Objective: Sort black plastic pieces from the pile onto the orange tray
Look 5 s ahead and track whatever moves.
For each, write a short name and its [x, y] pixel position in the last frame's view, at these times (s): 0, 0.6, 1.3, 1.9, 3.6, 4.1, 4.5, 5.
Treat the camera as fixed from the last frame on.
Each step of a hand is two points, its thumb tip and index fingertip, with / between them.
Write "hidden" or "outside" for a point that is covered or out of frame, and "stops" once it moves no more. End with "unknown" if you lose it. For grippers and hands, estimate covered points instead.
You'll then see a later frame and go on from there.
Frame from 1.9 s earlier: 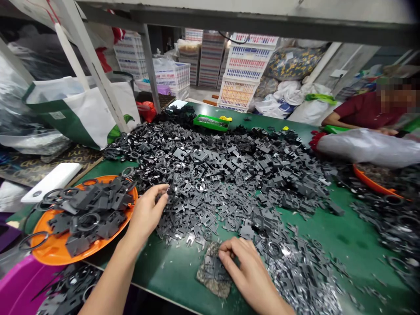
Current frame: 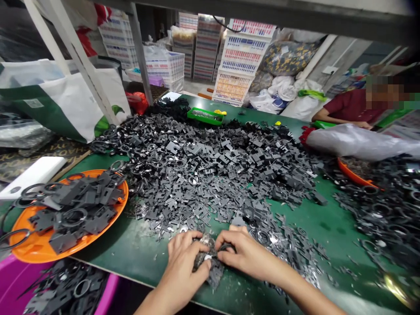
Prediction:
black plastic ring piece: [204, 258] [204, 258] [205, 258] [214, 254] [15, 240] hidden hidden hidden
handful of small plastic scraps: hidden hidden hidden hidden hidden hidden [242, 278] [233, 304]
left hand: [204, 262]/[209, 255] [205, 262]/[210, 256] [205, 262]/[208, 256] [201, 262]/[207, 256] [21, 232]/[6, 238] unknown
right hand: [222, 252]/[217, 251] [215, 258]/[217, 259] [216, 256]/[213, 251] [233, 260]/[230, 254] unknown

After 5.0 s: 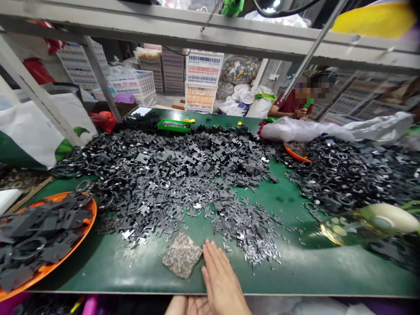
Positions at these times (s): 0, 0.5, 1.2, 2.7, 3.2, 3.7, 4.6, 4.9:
speckled stone slab: [182, 255] [182, 255] [182, 255] [182, 255] [186, 260] [190, 253] [188, 253] [188, 250]
handful of small plastic scraps: [205, 278] [195, 309] [181, 299] outside hidden hidden hidden hidden
right hand: [207, 267]/[202, 246] [204, 303]/[195, 285] outside/[180, 309] outside unknown

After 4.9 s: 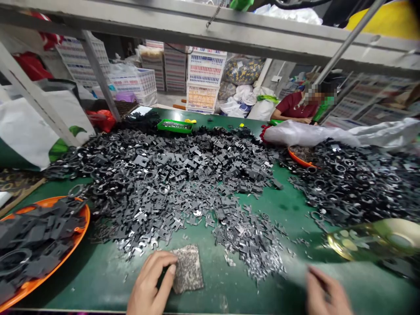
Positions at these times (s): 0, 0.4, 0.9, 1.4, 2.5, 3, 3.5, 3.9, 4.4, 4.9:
black plastic base plate: hidden hidden [166, 157] [188, 245] [187, 268] stops
black T-shaped plastic piece: hidden hidden hidden hidden hidden [179, 256] [182, 270] [192, 272] [190, 287] [194, 269]
left hand: [172, 269]/[177, 264] [153, 240]/[158, 237] [168, 154]/[166, 149] [178, 239]/[184, 234] [191, 214]/[194, 214] [180, 253]/[176, 236] [186, 268]/[185, 256] [188, 278]/[187, 263] [177, 292]/[184, 275] [159, 238]/[162, 238]

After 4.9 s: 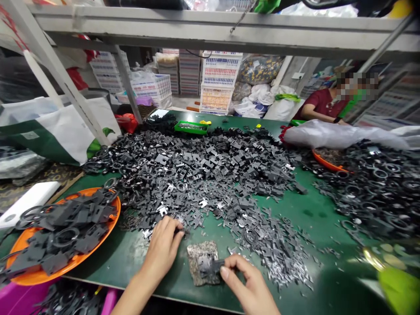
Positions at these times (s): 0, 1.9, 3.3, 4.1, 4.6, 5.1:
lime green round plate: [402, 291] [391, 309] [84, 173] stops
black T-shaped plastic piece: [215, 266] outside [226, 231] [213, 254] [212, 264] [210, 259]
left hand: [180, 232]/[183, 233] [314, 302]/[315, 295] [208, 208]/[214, 210] [203, 255]/[210, 246] [203, 282]/[201, 250] [194, 266]/[201, 244]
right hand: [222, 267]/[225, 280] outside [230, 233]/[227, 240] [217, 254]/[223, 266] [216, 266]/[221, 277] [217, 260]/[221, 273]

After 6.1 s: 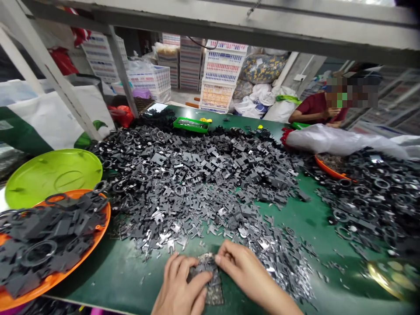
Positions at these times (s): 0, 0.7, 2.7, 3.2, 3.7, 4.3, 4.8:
black plastic ring piece: hidden hidden outside [207, 305] [187, 301] [195, 271] [199, 277]
black plastic base plate: [206, 269] [209, 270] [214, 291] stops
left hand: [197, 285]/[208, 274] [199, 286]/[201, 268] [245, 314]/outside unknown
right hand: [217, 255]/[220, 261] [238, 220]/[235, 221] outside outside [211, 313]/[207, 302] [212, 278]/[206, 276] unknown

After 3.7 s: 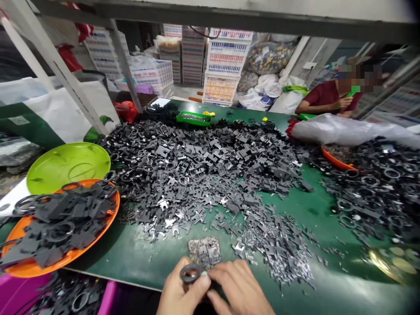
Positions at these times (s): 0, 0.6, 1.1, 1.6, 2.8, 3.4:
black plastic ring piece: [192, 274] [199, 252] [203, 257] [206, 263] [204, 258] [203, 254]
left hand: [206, 274]/[197, 281] [205, 264]/[205, 244] unknown
right hand: [213, 284]/[210, 275] [215, 258]/[209, 256] unknown

